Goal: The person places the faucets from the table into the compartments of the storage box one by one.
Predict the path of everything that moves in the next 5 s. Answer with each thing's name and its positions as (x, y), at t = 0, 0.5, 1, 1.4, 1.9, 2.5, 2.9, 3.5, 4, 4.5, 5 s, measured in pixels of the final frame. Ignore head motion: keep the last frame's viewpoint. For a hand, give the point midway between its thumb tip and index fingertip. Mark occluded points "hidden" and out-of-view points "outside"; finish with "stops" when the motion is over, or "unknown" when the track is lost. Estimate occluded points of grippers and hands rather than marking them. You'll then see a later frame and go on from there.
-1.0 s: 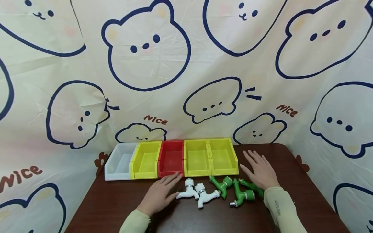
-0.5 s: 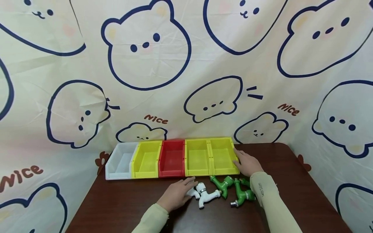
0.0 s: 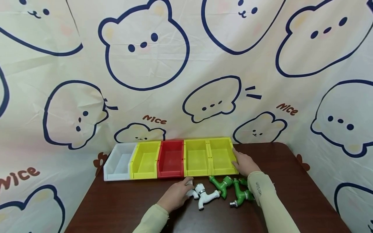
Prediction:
white plastic faucet: (191, 192) (191, 191) (175, 172) (156, 155) (138, 148) (125, 153) (125, 155) (123, 157) (123, 159) stops
left hand: (189, 193) (188, 193) (174, 176) (155, 160) (137, 151) (125, 155) (124, 158) (121, 159) stops

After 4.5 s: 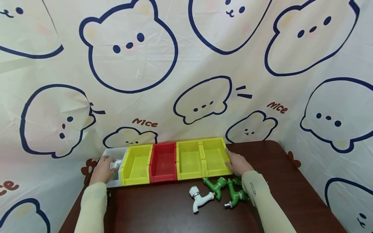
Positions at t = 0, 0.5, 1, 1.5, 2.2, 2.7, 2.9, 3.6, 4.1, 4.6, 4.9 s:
left hand: (112, 166) (113, 167) (114, 168) (115, 168) (113, 167) (113, 167) (114, 167) (127, 154) (187, 183) (202, 204) (201, 205)

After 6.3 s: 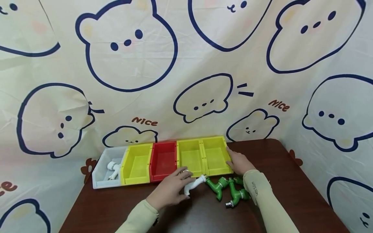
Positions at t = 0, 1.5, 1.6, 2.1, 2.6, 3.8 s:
white plastic faucet: (191, 185) (140, 152) (138, 152) (138, 154) (141, 158) (143, 164)
left hand: (189, 189) (138, 156) (136, 156) (135, 158) (138, 161) (142, 166)

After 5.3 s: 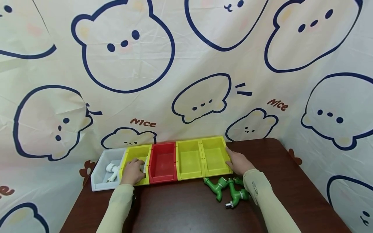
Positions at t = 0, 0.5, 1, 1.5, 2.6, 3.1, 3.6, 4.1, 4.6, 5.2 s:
white plastic faucet: (142, 167) (142, 167) (142, 167) hidden (135, 166) stops
green faucet: (217, 188) (217, 188) (217, 188) (217, 188) (217, 188) (217, 188) (217, 188) (215, 190) (213, 192) (198, 175)
left hand: (141, 170) (142, 168) (142, 166) (145, 153) (150, 156) (149, 156) unknown
right hand: (222, 155) (222, 155) (222, 155) (222, 154) (222, 155) (216, 164) (210, 191) (208, 193) (205, 195) (192, 178)

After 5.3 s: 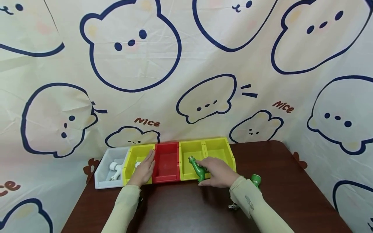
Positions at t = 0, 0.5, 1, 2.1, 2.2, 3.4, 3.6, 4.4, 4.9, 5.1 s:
green faucet: (199, 170) (183, 155) (169, 152) (163, 159) (163, 160) (164, 164) (164, 164) (164, 162) stops
right hand: (192, 173) (175, 159) (161, 155) (156, 162) (157, 162) (159, 170) (158, 171) (160, 172) (160, 170) (159, 169)

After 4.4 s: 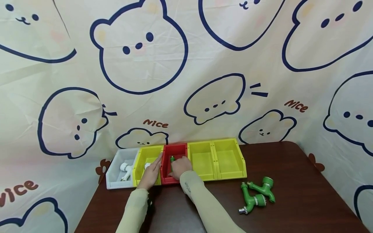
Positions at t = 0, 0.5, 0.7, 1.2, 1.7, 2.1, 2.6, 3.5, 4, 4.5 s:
green faucet with chrome tip: (250, 201) (250, 201) (250, 201) (250, 201) (250, 201) (250, 201) (250, 201) (251, 202) (250, 203) (240, 189)
right hand: (169, 173) (168, 171) (168, 170) (167, 167) (188, 165) (219, 176) (246, 199) (245, 202) (244, 202) (235, 187)

